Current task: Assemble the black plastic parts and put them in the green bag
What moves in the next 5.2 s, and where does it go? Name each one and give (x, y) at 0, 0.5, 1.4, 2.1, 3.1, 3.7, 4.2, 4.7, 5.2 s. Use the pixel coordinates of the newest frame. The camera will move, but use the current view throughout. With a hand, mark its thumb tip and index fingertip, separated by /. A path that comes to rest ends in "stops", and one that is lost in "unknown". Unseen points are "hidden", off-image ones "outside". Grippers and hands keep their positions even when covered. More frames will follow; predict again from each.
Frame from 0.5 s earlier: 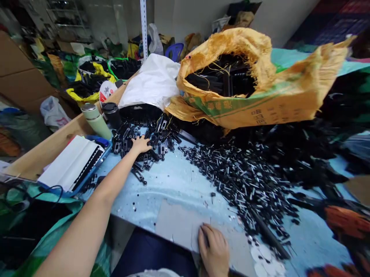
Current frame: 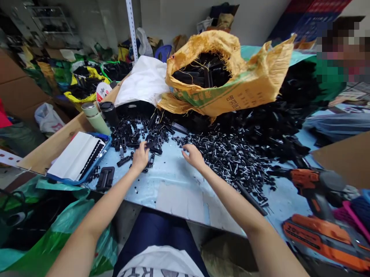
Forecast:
short black plastic clip: (147, 146) (157, 186) (171, 195) (165, 198) (178, 196) (174, 201) (174, 208) stops
black plastic housing: hidden (174, 125) (185, 212) (173, 198) (184, 196) (184, 201) (182, 201) (183, 201) (186, 203)
left hand: (147, 150)/(147, 143) (162, 185)/(156, 186) (171, 196)/(172, 188) (168, 200)/(166, 190) (177, 196)/(177, 187) (177, 200)/(171, 189) (173, 196)/(173, 193) (174, 193)/(172, 195) (173, 191)/(170, 189)
right hand: (183, 151)/(181, 149) (175, 128)/(176, 123) (191, 211)/(181, 208) (170, 203)/(174, 187) (183, 200)/(180, 185) (185, 212)/(184, 196) (185, 209)/(182, 197) (185, 207)/(182, 196) (195, 202)/(192, 188)

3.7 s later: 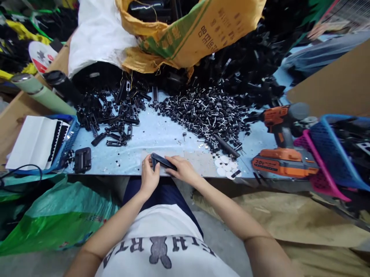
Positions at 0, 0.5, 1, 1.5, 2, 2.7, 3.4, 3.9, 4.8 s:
short black plastic clip: (154, 164) (155, 170) (155, 170) (156, 170) hidden hidden hidden hidden (161, 170)
black plastic housing: (164, 162) (163, 162) (164, 162) (167, 163) (171, 160) (153, 161) (154, 161) (155, 161) (170, 158)
long black plastic lever: hidden hidden hidden hidden (219, 82) (183, 166) (181, 169) (177, 167) (190, 165)
left hand: (157, 162)/(151, 154) (154, 160)/(154, 157) (154, 157)/(152, 159) (154, 155)/(151, 155) (164, 160)/(171, 156) (173, 157)/(170, 151) (179, 178)/(174, 159) (176, 172)/(172, 157) (187, 132)/(187, 132)
right hand: (167, 170)/(165, 157) (167, 168)/(164, 159) (167, 167)/(164, 158) (174, 160)/(171, 148) (216, 83)/(219, 83) (186, 177)/(182, 164) (184, 173)/(188, 169) (185, 169)/(186, 165) (204, 146)/(202, 146)

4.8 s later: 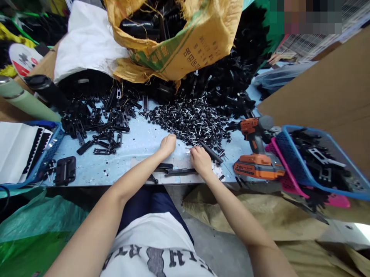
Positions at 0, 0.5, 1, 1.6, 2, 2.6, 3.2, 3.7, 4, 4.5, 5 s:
black plastic housing: (162, 166) (162, 166) (160, 167) (161, 168) (163, 165) (165, 189) (144, 140) stops
long black plastic lever: (180, 172) (180, 172) (180, 172) (177, 171) (174, 170) (173, 194) (144, 135) stops
short black plastic clip: hidden hidden hidden hidden hidden hidden hidden (95, 110) (112, 126) (148, 161) (145, 156)
black plastic housing: hidden hidden hidden hidden hidden hidden (143, 98) (152, 140) (167, 164) (161, 168) (154, 164)
left hand: (176, 140)/(176, 139) (142, 161)/(144, 157) (144, 167)/(149, 160) (163, 176)/(167, 166) (165, 173)/(163, 162) (154, 204)/(169, 177) (129, 117)/(123, 112) (103, 109)/(98, 107) (118, 143)/(120, 134) (151, 164)/(153, 155) (146, 157)/(147, 149)
right hand: (191, 153)/(190, 152) (186, 153)/(184, 150) (173, 165)/(171, 165) (173, 175)/(170, 165) (176, 173)/(183, 167) (166, 165)/(156, 157) (141, 101)/(145, 95) (152, 144)/(151, 135) (169, 168)/(168, 158) (156, 160)/(151, 150) (152, 158)/(148, 146)

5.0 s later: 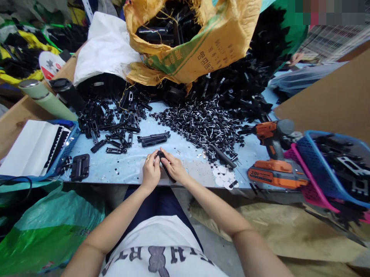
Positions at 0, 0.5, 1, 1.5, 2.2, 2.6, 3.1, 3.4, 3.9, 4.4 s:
short black plastic clip: (157, 157) (160, 168) (162, 179) (159, 179) stops
black plastic housing: (166, 165) (166, 166) (166, 166) (162, 168) (161, 168) (160, 170) (167, 170) (167, 170) (162, 169) (162, 171)
long black plastic lever: hidden (191, 90) (222, 110) (186, 153) (179, 179) (176, 176) (186, 175) stops
left hand: (158, 159)/(158, 151) (163, 168)/(172, 161) (166, 169)/(169, 160) (182, 143)/(178, 144) (173, 174)/(174, 165) (174, 181)/(171, 169) (182, 141)/(179, 140) (151, 159)/(149, 153) (149, 168)/(150, 163) (148, 172)/(151, 166)
right hand: (163, 159)/(160, 148) (189, 94)/(194, 88) (230, 113)/(237, 106) (188, 161)/(190, 154) (184, 182)/(186, 177) (184, 179)/(183, 174) (195, 148)/(194, 148) (192, 156)/(190, 153) (179, 167)/(178, 167) (182, 165)/(179, 166)

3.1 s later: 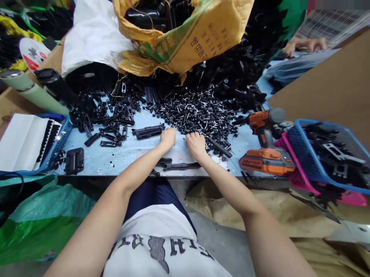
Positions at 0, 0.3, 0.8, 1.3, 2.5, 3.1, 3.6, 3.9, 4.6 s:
short black plastic clip: (155, 173) (155, 173) (155, 173) (155, 173) hidden (148, 170) (148, 169) hidden hidden
black plastic housing: (162, 161) (162, 161) (155, 159) (156, 161) (154, 161) (145, 162) (145, 161) (145, 161) (163, 172)
long black plastic lever: (182, 166) (182, 166) (182, 166) (182, 166) (174, 164) (181, 170) (181, 170) (181, 170) (176, 176)
left hand: (176, 132)/(173, 132) (145, 150)/(143, 145) (143, 159)/(144, 154) (142, 163)/(145, 157) (171, 169)/(168, 158) (152, 168)/(150, 173) (150, 167)/(149, 172) (149, 168)/(148, 171) (163, 169)/(162, 164)
right hand: (189, 139)/(188, 139) (186, 147)/(184, 144) (173, 157)/(171, 158) (176, 155)/(173, 157) (175, 170)/(169, 161) (147, 166)/(140, 156) (146, 165)/(140, 157) (143, 165)/(140, 156) (182, 174)/(189, 171)

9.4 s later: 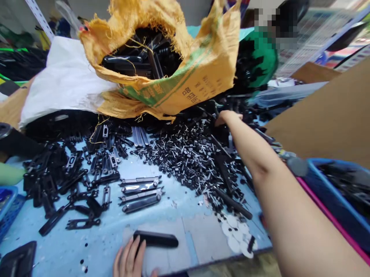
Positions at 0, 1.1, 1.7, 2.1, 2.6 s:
black plastic housing: (156, 239) hidden (141, 249) (138, 251) (163, 240)
long black plastic lever: hidden (178, 261) (174, 256) (172, 253) (195, 246)
left hand: (151, 259)/(143, 240) outside/(171, 264) outside/(167, 242) (177, 275)/(167, 242) (175, 182)/(176, 180)
right hand: (215, 126)/(220, 121) outside outside/(188, 258) (185, 271)/(188, 250) (197, 203)/(194, 193)

